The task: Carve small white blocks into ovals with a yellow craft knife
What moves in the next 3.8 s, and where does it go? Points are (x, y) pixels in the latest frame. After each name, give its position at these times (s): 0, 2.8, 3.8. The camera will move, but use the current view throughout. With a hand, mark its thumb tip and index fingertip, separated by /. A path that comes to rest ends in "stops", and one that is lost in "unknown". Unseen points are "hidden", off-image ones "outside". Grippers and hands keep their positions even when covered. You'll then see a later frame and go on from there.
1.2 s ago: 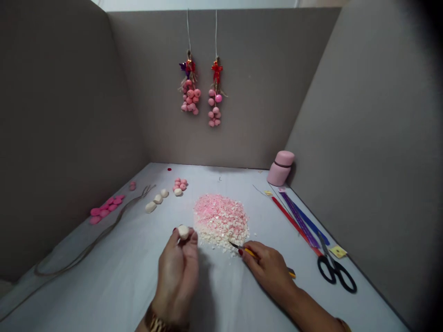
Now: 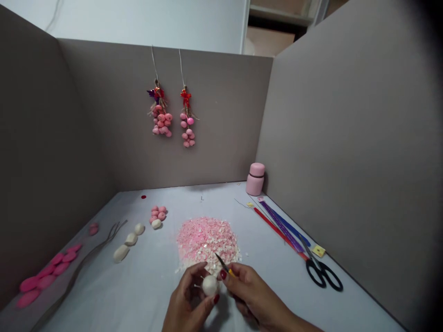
white oval block: (210, 286) (196, 288) (203, 287)
left hand: (214, 290)/(208, 270) (197, 269)/(207, 266) (211, 291)/(206, 281)

